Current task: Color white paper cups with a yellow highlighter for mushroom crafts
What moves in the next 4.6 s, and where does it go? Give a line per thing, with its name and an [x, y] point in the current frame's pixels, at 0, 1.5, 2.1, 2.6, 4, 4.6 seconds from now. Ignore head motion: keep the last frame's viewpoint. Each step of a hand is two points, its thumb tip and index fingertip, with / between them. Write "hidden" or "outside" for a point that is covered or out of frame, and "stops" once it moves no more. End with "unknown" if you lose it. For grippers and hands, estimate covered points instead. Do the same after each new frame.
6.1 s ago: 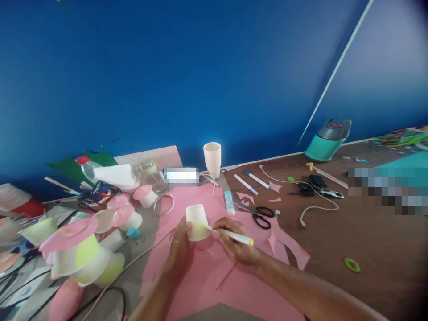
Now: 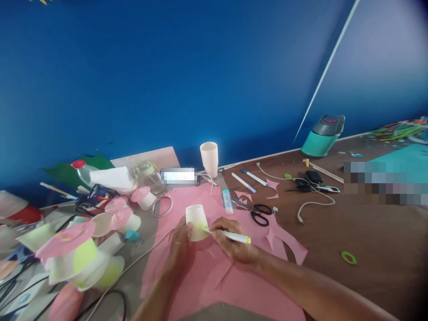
yellow highlighter with white barrel: [229, 235] [230, 239] [230, 235] [230, 240] stops
left hand: [193, 224]/[197, 225] [197, 224]/[199, 215] [198, 225]/[200, 214] [198, 225]/[200, 214] [200, 224]/[199, 212] [202, 225]/[200, 212]
right hand: [214, 231]/[211, 234] [214, 233]/[213, 240] [215, 231]/[212, 235] [214, 235]/[213, 242] [216, 237]/[214, 242] [216, 239]/[216, 245]

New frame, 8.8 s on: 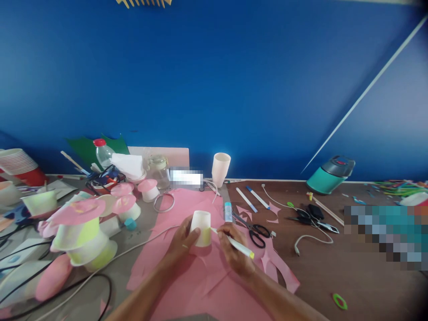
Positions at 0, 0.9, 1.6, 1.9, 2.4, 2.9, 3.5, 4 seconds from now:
yellow highlighter with white barrel: [234, 243] [231, 232] [223, 235] [223, 238] [224, 236] [236, 239] [236, 239] [233, 233]
left hand: [200, 226]/[202, 216] [193, 226]/[197, 218] [193, 222]/[197, 211] [191, 221]/[188, 207] [208, 241]/[195, 209] [206, 238]/[203, 222] [206, 242]/[205, 223] [206, 242]/[205, 222]
right hand: [221, 233]/[218, 237] [225, 227]/[222, 214] [215, 234]/[212, 224] [214, 234]/[212, 225] [216, 235]/[213, 226] [229, 233]/[225, 218] [222, 236]/[217, 234] [221, 230]/[218, 235]

